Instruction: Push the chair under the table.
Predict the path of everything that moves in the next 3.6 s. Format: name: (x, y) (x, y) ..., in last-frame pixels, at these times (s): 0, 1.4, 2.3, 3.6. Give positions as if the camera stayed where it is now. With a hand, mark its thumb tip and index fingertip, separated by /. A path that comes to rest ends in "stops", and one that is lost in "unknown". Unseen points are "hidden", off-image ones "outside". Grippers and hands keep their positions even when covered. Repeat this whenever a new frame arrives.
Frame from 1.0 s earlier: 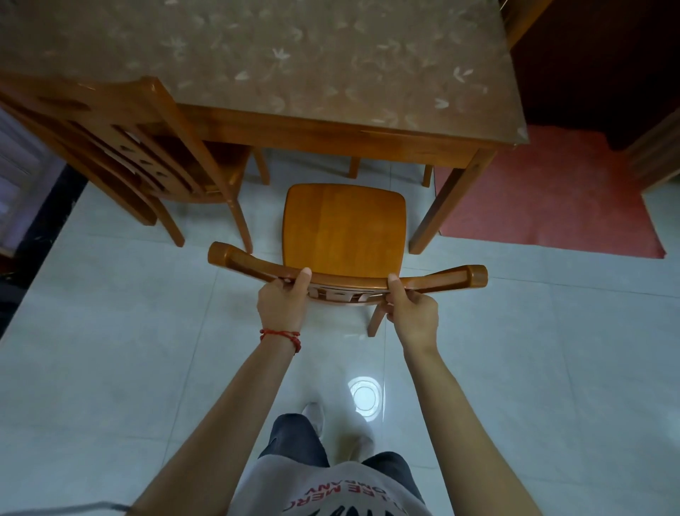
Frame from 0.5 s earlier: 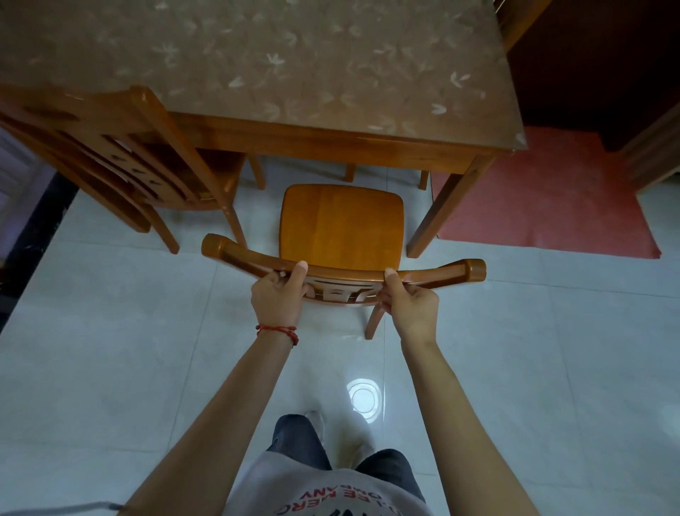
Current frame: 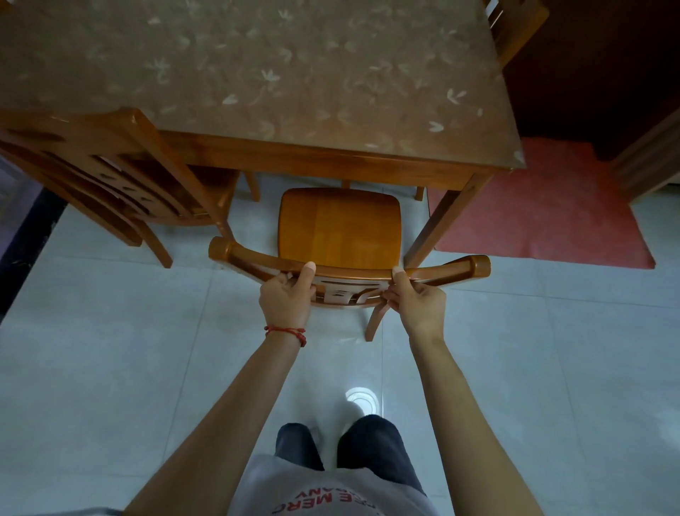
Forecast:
wooden dining chair: (342, 269) (341, 160) (333, 146) (338, 152)
left hand: (310, 260)/(312, 278) (313, 146)/(316, 159) (304, 133)/(306, 141) (311, 134)/(311, 155)
right hand: (395, 265)/(388, 282) (381, 153)/(376, 169) (370, 144)/(364, 155) (380, 146)/(370, 158)

